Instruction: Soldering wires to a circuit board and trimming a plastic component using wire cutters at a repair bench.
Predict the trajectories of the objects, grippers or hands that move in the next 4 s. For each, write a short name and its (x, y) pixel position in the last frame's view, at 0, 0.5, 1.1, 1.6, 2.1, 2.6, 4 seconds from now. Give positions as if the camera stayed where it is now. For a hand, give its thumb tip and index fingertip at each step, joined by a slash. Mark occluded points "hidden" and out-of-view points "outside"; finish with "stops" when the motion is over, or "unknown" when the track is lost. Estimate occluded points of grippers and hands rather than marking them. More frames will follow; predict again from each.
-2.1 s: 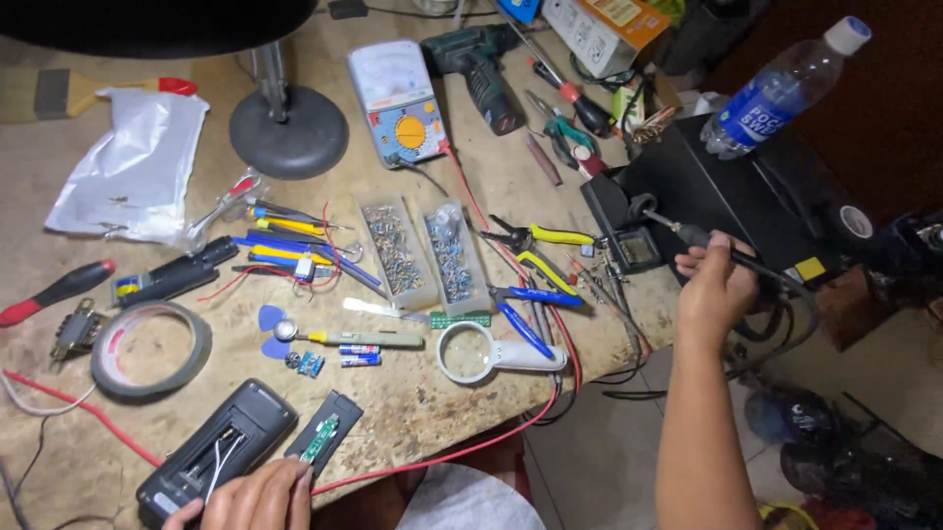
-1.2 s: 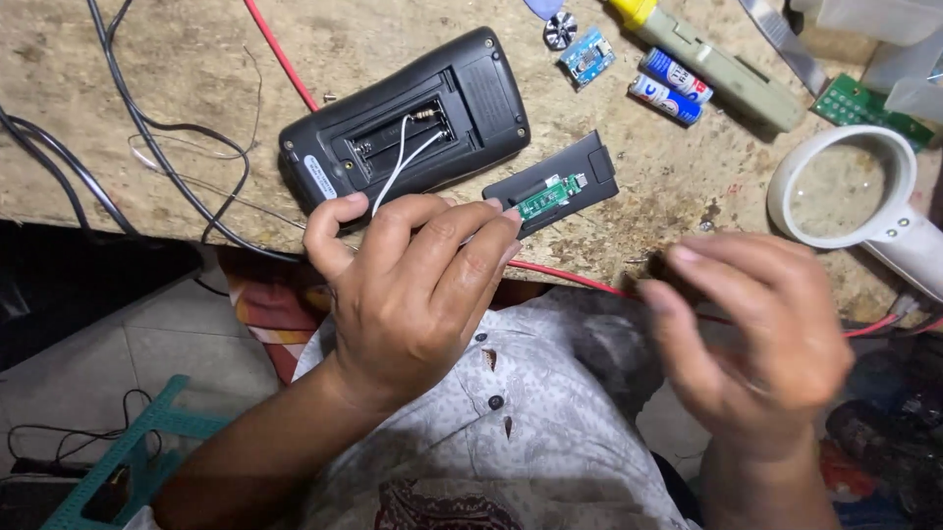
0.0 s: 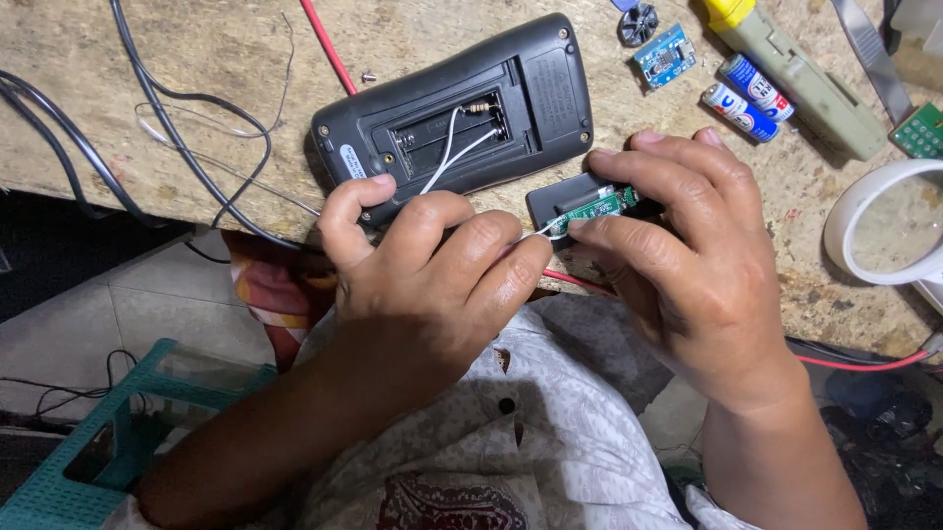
black plastic battery cover: (581, 205) (580, 210) (590, 265) (567, 282) (565, 261) (557, 256) (546, 230)
green circuit board with white wires: (592, 212) (580, 220) (592, 285) (555, 324) (540, 307) (532, 293) (555, 290)
left hand: (527, 232)/(533, 240) (525, 230)/(532, 244) (514, 327)/(504, 325) (503, 326)/(508, 310) (489, 312)/(495, 312) (491, 298)/(471, 295) (488, 283)/(477, 282)
right hand: (591, 241)/(581, 230) (585, 247)/(582, 203) (564, 309)/(631, 281) (536, 326)/(592, 333) (541, 301)/(572, 314) (527, 292)/(568, 311) (550, 292)/(538, 279)

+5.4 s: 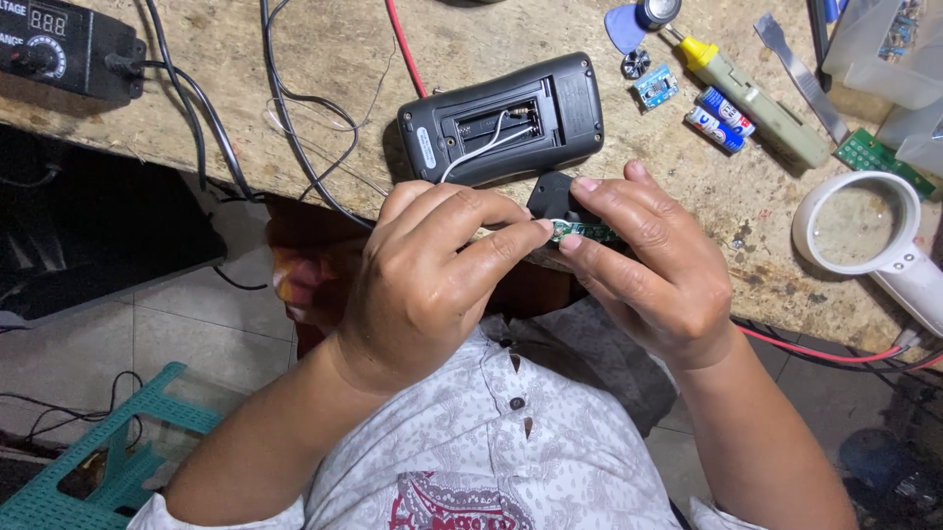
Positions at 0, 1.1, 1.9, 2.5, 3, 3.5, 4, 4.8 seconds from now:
black digital multimeter: (501, 122) (490, 135) (489, 142) (489, 142) (492, 144) (499, 134) (506, 132) (513, 122)
black plastic battery cover: (567, 205) (568, 213) (627, 215) (627, 224) (649, 171) (653, 136) (681, 130) (682, 80)
green circuit board with white wires: (581, 231) (572, 209) (615, 222) (612, 234) (642, 182) (644, 148) (666, 147) (667, 102)
left hand: (518, 225)/(544, 227) (478, 208)/(451, 135) (555, 212)/(611, 190) (611, 257)/(657, 194) (444, 188)/(466, 136) (474, 161)/(465, 154) (455, 145)/(473, 148) (474, 165)/(494, 160)
right hand: (571, 258)/(571, 240) (582, 244)/(566, 219) (624, 250)/(656, 199) (666, 246)/(698, 195) (706, 189)/(724, 164) (702, 164)/(723, 140) (730, 157)/(755, 138) (740, 96)/(766, 73)

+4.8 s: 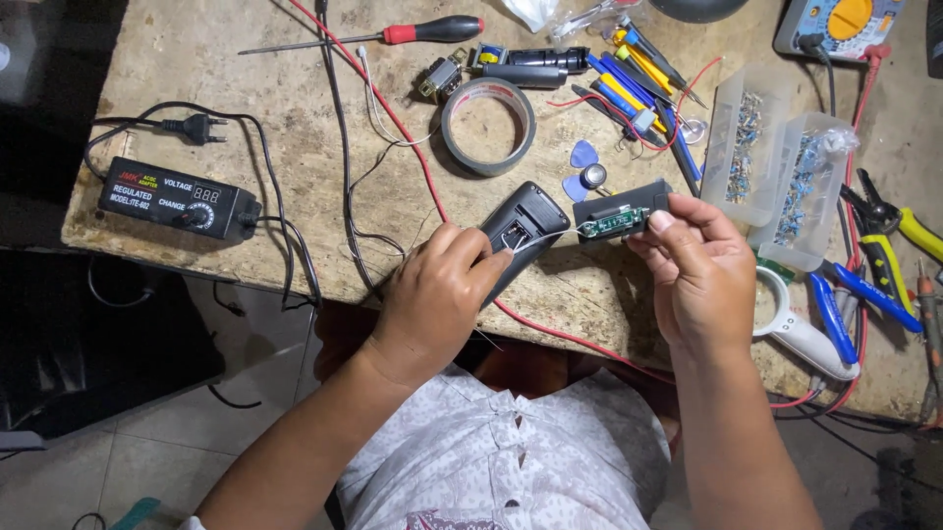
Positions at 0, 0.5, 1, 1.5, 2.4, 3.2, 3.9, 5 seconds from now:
black digital multimeter: (511, 238) (516, 234) (504, 235) (521, 238) (520, 243) (535, 262) (544, 272) (556, 279)
black plastic battery cover: (622, 209) (559, 251) (556, 276) (546, 289) (566, 295) (568, 302) (563, 298) (581, 303)
green circuit board with white wires: (614, 222) (562, 267) (564, 294) (555, 301) (576, 306) (580, 312) (575, 313) (594, 311)
left hand: (492, 267)/(506, 264) (499, 272)/(506, 265) (506, 270)/(475, 179) (510, 278)/(492, 162) (513, 284)/(502, 184) (534, 308)/(523, 207) (550, 304)/(542, 220) (568, 299)/(549, 217)
right hand: (659, 218)/(672, 204) (589, 246)/(592, 225) (586, 265)/(587, 242) (568, 270)/(561, 248) (588, 274)/(583, 250) (584, 278)/(581, 254) (579, 281)/(582, 250) (594, 271)/(616, 239)

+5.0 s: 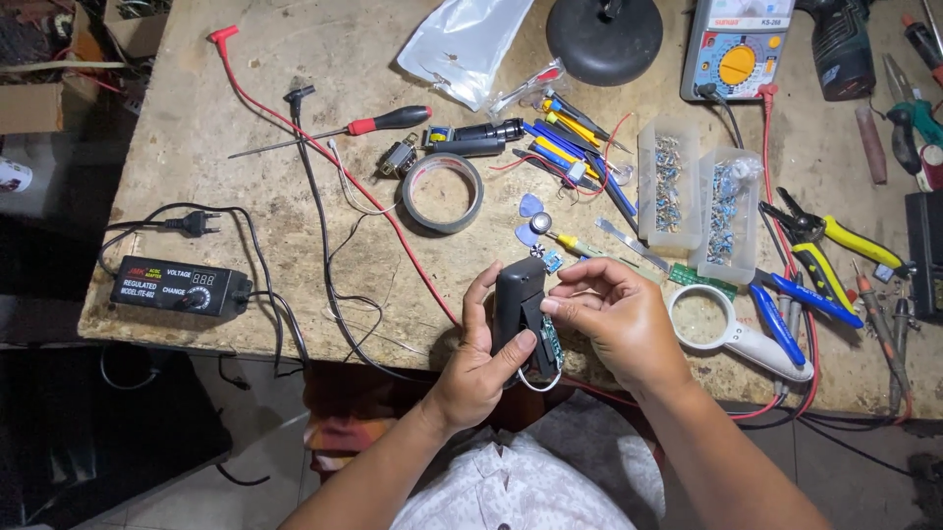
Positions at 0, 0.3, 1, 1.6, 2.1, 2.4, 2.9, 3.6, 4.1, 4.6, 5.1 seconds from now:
black digital multimeter: (519, 317) (517, 321) (516, 325) (520, 328) (512, 324) (500, 320) (521, 325) (492, 330) (480, 324) (483, 332) (485, 333)
black plastic battery cover: (536, 336) (532, 334) (532, 334) (537, 335) (525, 330) (512, 327) (541, 334) (506, 326) (488, 328) (492, 334) (495, 336)
green circuit board with white wires: (551, 342) (544, 341) (542, 337) (546, 332) (533, 330) (523, 331) (550, 333) (523, 333) (501, 331) (505, 336) (509, 340)
left hand: (522, 333)/(496, 263) (521, 329)/(496, 264) (512, 326)/(487, 269) (513, 327)/(498, 271) (512, 320)/(485, 267) (512, 322)/(474, 271) (512, 337)/(511, 278) (493, 342)/(510, 298) (483, 322)/(517, 309) (489, 327)/(522, 314) (492, 330)/(525, 320)
right hand: (545, 305)/(563, 275) (541, 308)/(556, 280) (527, 361)/(533, 298) (536, 350)/(546, 289) (512, 346)/(555, 273) (507, 349)/(545, 286) (549, 352)/(561, 325) (523, 362)/(543, 340) (522, 373)/(520, 361) (530, 379)/(520, 368) (537, 379)/(526, 370)

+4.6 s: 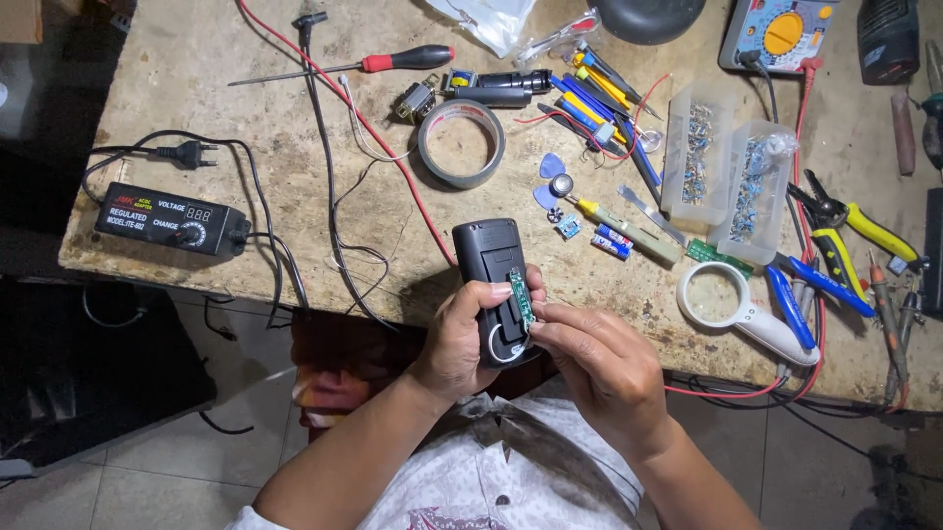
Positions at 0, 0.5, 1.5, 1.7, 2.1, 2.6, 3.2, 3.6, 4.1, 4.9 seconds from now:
black digital multimeter: (495, 291) (498, 293) (540, 276) (541, 279) (542, 281) (528, 283) (488, 282) (490, 281) (482, 279) (475, 274)
left hand: (502, 287)/(536, 277) (506, 290)/(540, 283) (553, 310)/(497, 230) (561, 311)/(506, 232) (565, 316)/(498, 230) (527, 292)/(515, 223) (476, 249)/(507, 245) (476, 252)/(501, 245) (494, 271)/(512, 250) (489, 274)/(516, 239)
right hand: (545, 342)/(535, 330) (552, 343)/(541, 333) (570, 331)/(569, 309) (579, 326)/(577, 299) (587, 324)/(586, 294) (565, 317)/(557, 296) (506, 327)/(524, 296) (504, 326)/(526, 273) (513, 317)/(534, 252) (507, 315)/(540, 239)

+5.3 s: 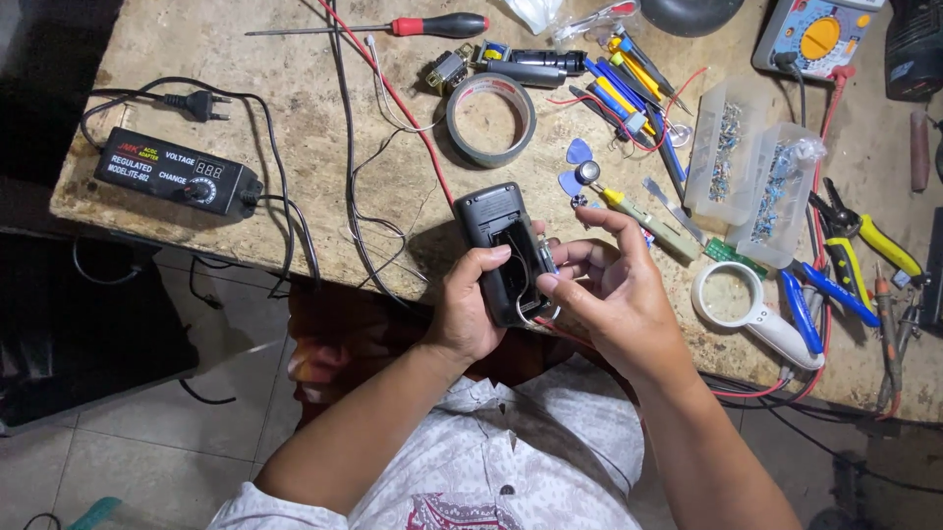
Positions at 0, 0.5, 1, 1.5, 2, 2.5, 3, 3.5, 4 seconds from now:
black digital multimeter: (501, 253) (495, 245) (491, 239) (464, 246) (463, 262) (461, 258) (464, 260) (469, 262) (477, 262)
black plastic battery cover: (533, 258) (543, 250) (529, 240) (494, 251) (478, 251) (494, 245) (492, 243) (491, 234) (490, 228)
green circuit board with white wires: (547, 261) (561, 255) (540, 247) (512, 254) (495, 249) (513, 244) (512, 241) (510, 234) (513, 229)
left hand: (513, 254)/(545, 220) (469, 223)/(518, 210) (478, 220)/(459, 174) (459, 262)/(414, 217) (464, 273)/(476, 220) (475, 270)/(475, 208) (474, 263)/(482, 196) (470, 260)/(480, 180) (471, 262)/(477, 155)
right hand: (537, 285)/(577, 214) (570, 277)/(592, 220) (536, 273)/(567, 208) (503, 287)/(537, 204) (496, 281)/(511, 195) (511, 276)/(536, 194) (508, 270)/(543, 184) (502, 265)/(537, 194) (508, 264)/(547, 200)

